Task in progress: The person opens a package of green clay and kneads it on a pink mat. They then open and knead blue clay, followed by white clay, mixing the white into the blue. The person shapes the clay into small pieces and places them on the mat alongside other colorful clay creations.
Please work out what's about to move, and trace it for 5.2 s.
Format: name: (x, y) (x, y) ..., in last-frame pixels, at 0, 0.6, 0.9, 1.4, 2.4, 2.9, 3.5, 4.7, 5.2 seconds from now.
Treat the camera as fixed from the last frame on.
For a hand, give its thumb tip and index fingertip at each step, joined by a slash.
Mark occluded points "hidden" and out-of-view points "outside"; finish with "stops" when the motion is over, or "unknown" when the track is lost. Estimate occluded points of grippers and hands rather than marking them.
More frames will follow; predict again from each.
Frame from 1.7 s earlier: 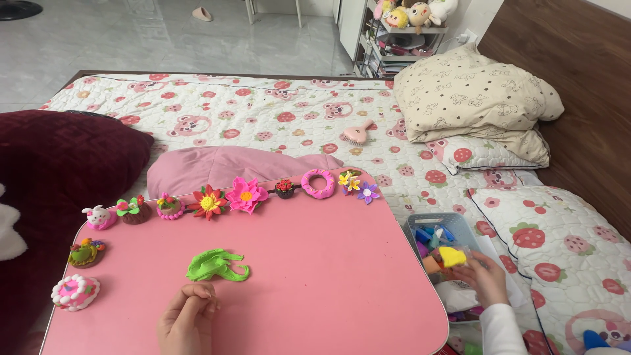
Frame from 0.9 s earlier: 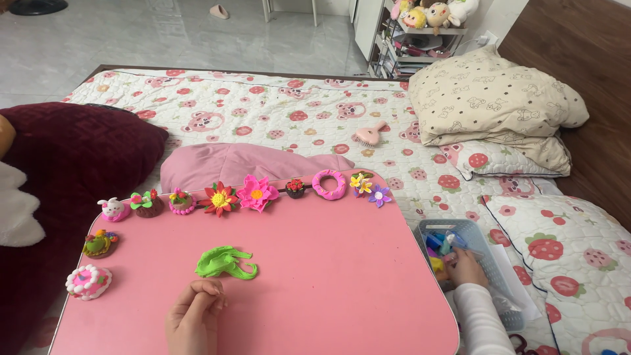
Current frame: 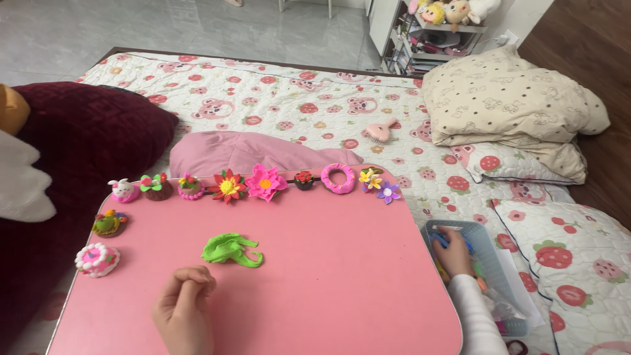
green clay lump: (230, 248) (235, 247) (241, 245) (242, 247) (244, 234) (246, 241) (266, 226) (261, 237) (250, 230)
yellow clay packet: (437, 271) (427, 280) hidden hidden hidden hidden hidden hidden hidden
left hand: (203, 279)/(205, 283) (241, 259)/(232, 227) (243, 252)/(241, 226) (240, 245)/(240, 249) (232, 240)/(240, 216) (243, 247)/(241, 243) (234, 242)/(242, 237) (246, 244)/(257, 245) (234, 238)/(252, 222)
right hand: (437, 240)/(438, 226) (270, 255)/(267, 226) (240, 270)/(241, 223) (243, 251)/(248, 242) (242, 243)/(245, 216) (245, 242)/(250, 239) (295, 211)/(297, 203) (268, 218)/(276, 234) (262, 235)/(259, 202)

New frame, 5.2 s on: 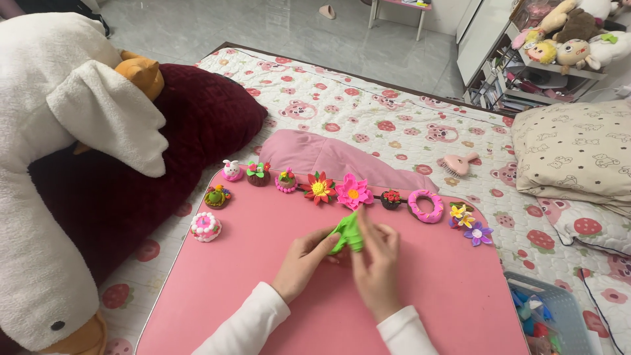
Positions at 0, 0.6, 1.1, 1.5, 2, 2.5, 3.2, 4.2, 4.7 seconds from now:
green clay lump: (348, 234) (348, 244) (383, 232) (355, 241) (367, 229) (348, 230) (373, 235) (353, 239) (355, 231)
left hand: (337, 238)/(350, 227) (344, 250)/(344, 237) (347, 264)/(343, 242) (345, 248)/(348, 240) (333, 238)/(342, 236) (337, 239)/(343, 232) (339, 244)/(346, 246) (340, 244)/(346, 238) (335, 237)/(347, 226)
right hand: (356, 242)/(363, 211) (344, 242)/(341, 240) (384, 228)/(375, 224) (363, 232)/(357, 235) (395, 230)/(394, 215) (354, 240)/(365, 213) (399, 224)/(400, 218) (366, 235)/(367, 223) (373, 243)/(379, 217)

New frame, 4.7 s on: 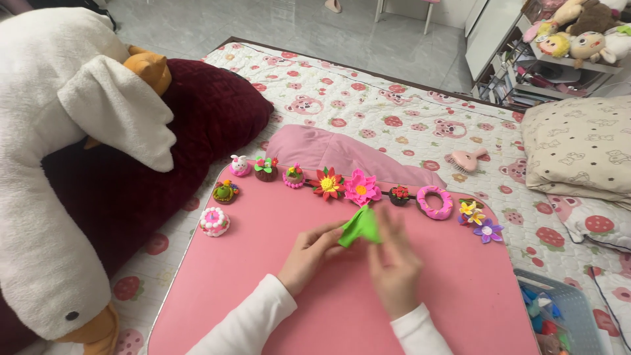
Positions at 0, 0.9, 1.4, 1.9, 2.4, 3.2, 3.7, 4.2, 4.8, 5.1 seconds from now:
green clay lump: (361, 227) (370, 232) (340, 246) (344, 244) (329, 249) (324, 249) (345, 241) (376, 229) (321, 227) (314, 252)
left hand: (341, 233)/(353, 221) (348, 241)/(352, 254) (348, 241)/(358, 230) (342, 242)/(346, 232) (332, 217)/(340, 222) (343, 222)/(368, 227) (340, 202)/(339, 185) (338, 220)/(340, 186) (322, 203)/(336, 212) (314, 202)/(313, 240)
right hand: (379, 239)/(386, 213) (387, 221)/(390, 242) (357, 250)/(348, 218) (364, 241)/(358, 220) (361, 238)/(357, 210) (334, 245)/(353, 193) (361, 227)/(374, 191) (375, 203)/(365, 219) (325, 228)/(338, 194) (360, 227)/(356, 201)

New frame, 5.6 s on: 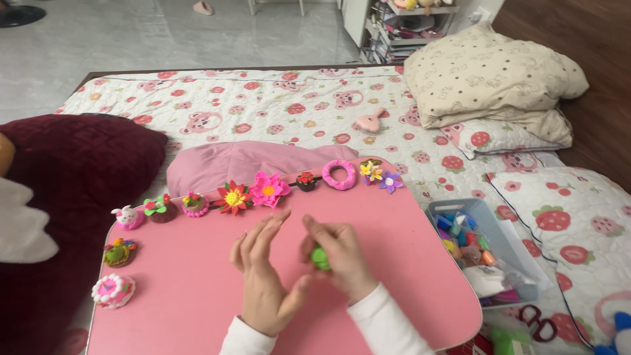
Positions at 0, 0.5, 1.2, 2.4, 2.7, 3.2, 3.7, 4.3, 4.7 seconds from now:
green clay lump: (320, 258) (382, 227) (390, 218) stops
orange clay packet: (488, 257) (488, 257) (488, 256) (308, 241) (280, 231) (283, 232) (291, 230) (284, 234) (285, 233)
left hand: (312, 275)/(282, 226) (308, 260)/(307, 240) (308, 258)/(315, 250) (313, 256)/(298, 221) (280, 237)/(270, 209) (287, 242)/(275, 253) (290, 250)/(291, 251) (292, 256)/(287, 266) (289, 256)/(285, 269)
right hand: (306, 218)/(304, 251) (376, 235)/(377, 216) (495, 257)/(492, 256) (327, 235)/(330, 241) (295, 230)/(299, 235) (290, 245)/(305, 247) (298, 249)/(305, 252) (297, 252)/(304, 254) (290, 257)/(307, 258)

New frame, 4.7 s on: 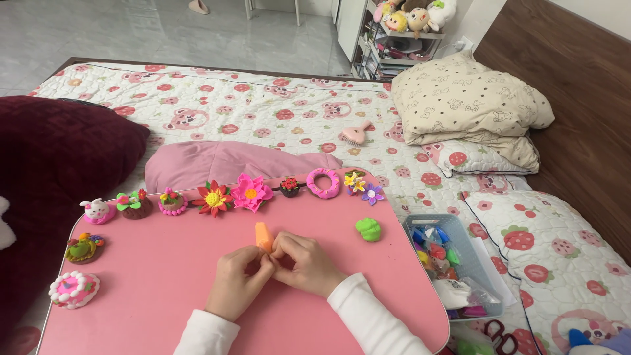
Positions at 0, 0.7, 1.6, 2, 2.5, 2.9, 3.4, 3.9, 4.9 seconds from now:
orange clay packet: (263, 237) (264, 234) hidden hidden hidden (459, 269) stops
blue clay packet: hidden hidden hidden (438, 234) (443, 235) (426, 235) (437, 226) (440, 224) (254, 242)
left hand: (265, 259)/(261, 273) (267, 259)/(265, 272) (280, 262)/(280, 268) (281, 260)/(281, 266) (281, 262)/(282, 268) (282, 261)/(282, 266) (281, 264)/(282, 270) (281, 265)/(282, 271) (257, 254)/(251, 234)
right hand: (266, 260)/(283, 262) (273, 257)/(284, 259) (424, 239)/(420, 229) (435, 248)/(429, 236) (440, 245)/(443, 232) (415, 238)/(421, 243) (452, 231)/(451, 232) (448, 231)/(450, 233) (276, 245)/(286, 250)

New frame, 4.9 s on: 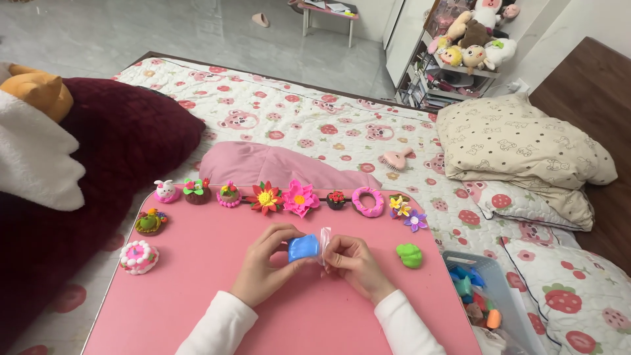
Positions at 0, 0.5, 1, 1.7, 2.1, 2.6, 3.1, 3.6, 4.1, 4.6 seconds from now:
blue clay packet: (305, 248) (318, 249) (311, 238) (300, 238) (301, 238) (299, 240) (304, 247) (302, 243) (303, 247) (303, 253)
left hand: (309, 259)/(305, 239) (319, 275)/(312, 231) (306, 255)/(306, 262) (305, 256)/(294, 266) (308, 258)/(296, 268) (306, 253)/(300, 225) (301, 253)/(302, 250) (302, 246)/(298, 236) (308, 258)/(292, 238) (310, 263)/(290, 251)
right hand: (324, 254)/(332, 261) (332, 262)/(341, 266) (305, 264)/(324, 269) (310, 256)/(319, 264) (322, 243)/(327, 251) (318, 246)/(319, 240) (309, 258)/(306, 241) (312, 250)/(313, 241) (318, 260)/(310, 241) (309, 264)/(304, 250)

